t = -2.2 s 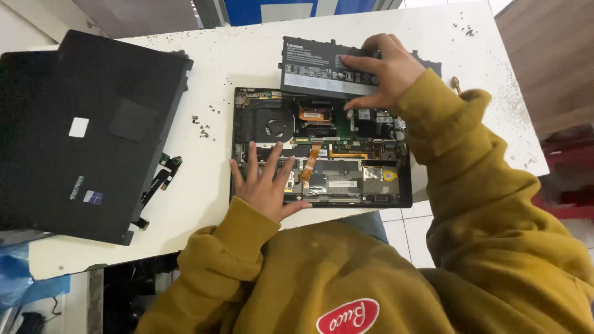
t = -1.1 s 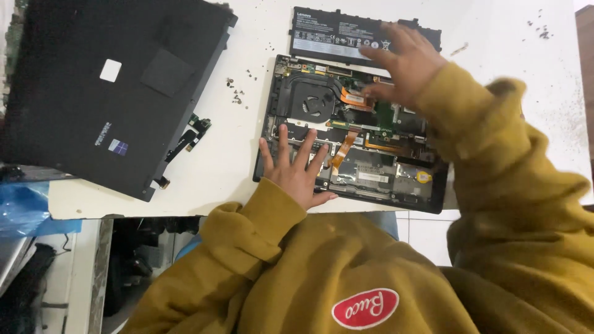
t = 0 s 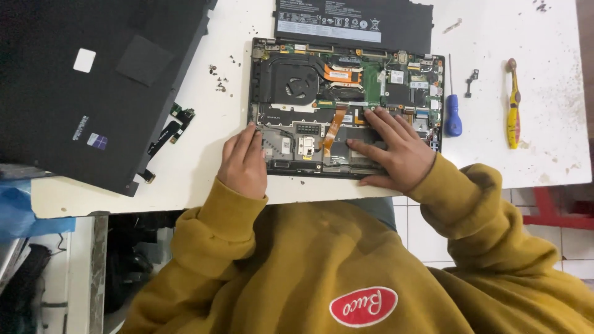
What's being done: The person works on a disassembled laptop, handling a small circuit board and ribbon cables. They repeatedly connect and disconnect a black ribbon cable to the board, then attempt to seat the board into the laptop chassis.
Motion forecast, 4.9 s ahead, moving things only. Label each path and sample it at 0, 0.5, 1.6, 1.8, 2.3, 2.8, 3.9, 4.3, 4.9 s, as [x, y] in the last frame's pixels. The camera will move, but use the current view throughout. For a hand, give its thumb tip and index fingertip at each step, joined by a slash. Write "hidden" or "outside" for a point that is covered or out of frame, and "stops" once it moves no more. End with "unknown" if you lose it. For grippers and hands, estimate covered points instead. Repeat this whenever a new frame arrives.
small circuit board with black ribbon cable: [165, 137] [165, 137] [198, 127] [210, 116] [212, 107] [256, 128] [346, 112] [327, 120] [296, 120]
left hand: [265, 149]/[261, 135] [262, 149]/[261, 133] [232, 139]/[231, 110] [218, 134]/[203, 113] [217, 125]/[200, 108] [253, 145]/[239, 120] [267, 139]/[275, 131] [264, 137]/[272, 124] [268, 116]/[269, 107]
right hand: [358, 184]/[349, 143] [452, 117]/[445, 102] [456, 127]/[451, 110] [456, 128]/[451, 109] [457, 128]/[454, 112] [464, 126]/[469, 110] [360, 92]/[349, 98] [339, 104]/[330, 107] [356, 110]/[345, 99]

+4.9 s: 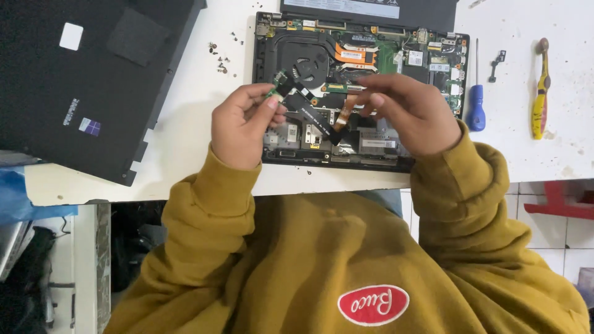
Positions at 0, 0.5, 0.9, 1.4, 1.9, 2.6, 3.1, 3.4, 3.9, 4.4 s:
small circuit board with black ribbon cable: [304, 107] [270, 110] [269, 118] [271, 120] [276, 131] [279, 149] [275, 152] [277, 149] [283, 146] [297, 154]
left hand: [273, 101]/[275, 91] [225, 110]/[219, 89] [225, 118]/[219, 96] [228, 119]/[223, 99] [238, 132]/[234, 113] [245, 148]/[241, 131] [238, 150]/[236, 132] [241, 144]/[238, 126] [250, 147]/[246, 126] [269, 163]/[261, 138]
right hand: [373, 96]/[360, 83] [410, 123]/[400, 112] [347, 142]/[340, 132] [349, 143]/[341, 135] [348, 143]/[341, 136] [348, 148]/[341, 138] [348, 146]/[341, 137] [348, 146]/[341, 136] [336, 156]/[338, 139] [320, 174]/[329, 160]

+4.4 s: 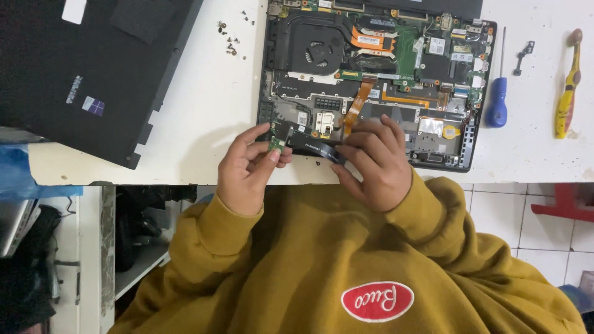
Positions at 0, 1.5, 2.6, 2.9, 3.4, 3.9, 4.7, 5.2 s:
small circuit board with black ribbon cable: [306, 144] [317, 123] [328, 106] [324, 105] [297, 116] [306, 107] [310, 114] [306, 115]
left hand: [277, 153]/[269, 126] [278, 132]/[276, 109] [309, 118]/[312, 100] [284, 98]/[288, 93] [259, 103]/[260, 101] [267, 114]/[262, 115] stops
right hand: [330, 166]/[339, 151] [346, 139]/[351, 130] [361, 138]/[352, 140] [361, 133]/[352, 132] [346, 154]/[341, 132] [367, 109]/[358, 97] [364, 116]/[360, 107] [362, 116]/[358, 113]

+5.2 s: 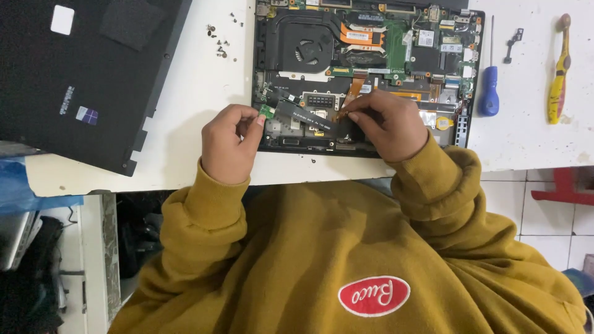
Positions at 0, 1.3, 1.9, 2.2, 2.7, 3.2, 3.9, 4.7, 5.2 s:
small circuit board with black ribbon cable: [299, 114] [276, 124] [288, 103] [287, 102] [283, 100] [311, 120] [326, 104] [332, 93] [290, 100]
left hand: [259, 117]/[259, 120] [234, 133]/[230, 133] [242, 98]/[241, 101] [242, 97]/[241, 98] [235, 97]/[240, 100] [300, 151]/[308, 154] [300, 148]/[310, 149] [301, 130]/[299, 106] [272, 122]/[280, 111]
right hand: [355, 113]/[350, 109] [332, 136]/[331, 126] [331, 135]/[330, 127] [325, 132]/[326, 114] [323, 129]/[324, 117] [359, 115]/[331, 107] [344, 130]/[344, 107] [348, 97]/[352, 97] [347, 107]/[364, 62]

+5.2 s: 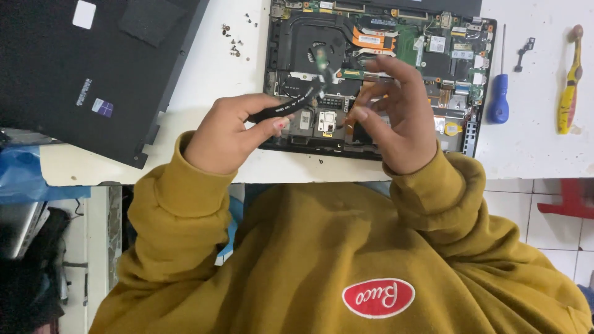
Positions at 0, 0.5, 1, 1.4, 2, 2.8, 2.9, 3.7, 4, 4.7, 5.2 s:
small circuit board with black ribbon cable: [302, 99] [325, 104] [333, 100] [329, 103] [306, 110] [296, 120] [297, 119] [295, 116] [296, 115] [299, 117] [314, 105]
left hand: [283, 120]/[291, 110] [285, 107]/[295, 87] [277, 89]/[292, 73] [280, 94]/[289, 72] [260, 106]/[265, 93] [252, 120]/[256, 109] [252, 117]/[257, 107] [253, 106]/[259, 100] [269, 118]/[267, 103] [271, 113]/[268, 103] [271, 108]/[282, 92]
right hand: [358, 108]/[377, 64] [364, 120]/[360, 101] [378, 113]/[371, 101] [378, 116]/[366, 102] [357, 119]/[347, 101] [344, 128]/[338, 111] [346, 127]/[341, 109] [333, 132]/[330, 117] [329, 133]/[327, 116] [328, 122]/[328, 113] [344, 98]/[337, 94]

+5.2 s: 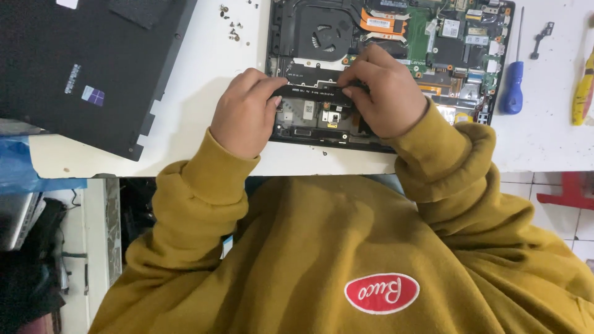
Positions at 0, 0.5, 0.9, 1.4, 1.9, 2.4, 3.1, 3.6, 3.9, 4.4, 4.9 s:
small circuit board with black ribbon cable: [317, 94] [322, 95] [330, 93] [327, 99] [329, 94] [329, 99] [326, 95] [334, 94] [337, 94] [332, 97] [328, 100]
left hand: [272, 97]/[284, 80] [276, 96]/[290, 81] [285, 95]/[294, 82] [285, 97]/[289, 87] [260, 87]/[277, 79] [264, 91]/[278, 86] [264, 92]/[279, 87] [262, 92]/[279, 87] [261, 93]/[279, 88] [284, 103]/[291, 82] [284, 108]/[292, 89]
right hand: [350, 87]/[343, 82] [358, 84]/[352, 81] [361, 82]/[360, 77] [359, 86]/[358, 83] [364, 81]/[361, 78] [367, 89]/[362, 84] [362, 81]/[357, 78] [373, 82]/[367, 78] [373, 82]/[371, 80] [370, 82]/[372, 77] [366, 81]/[368, 77]

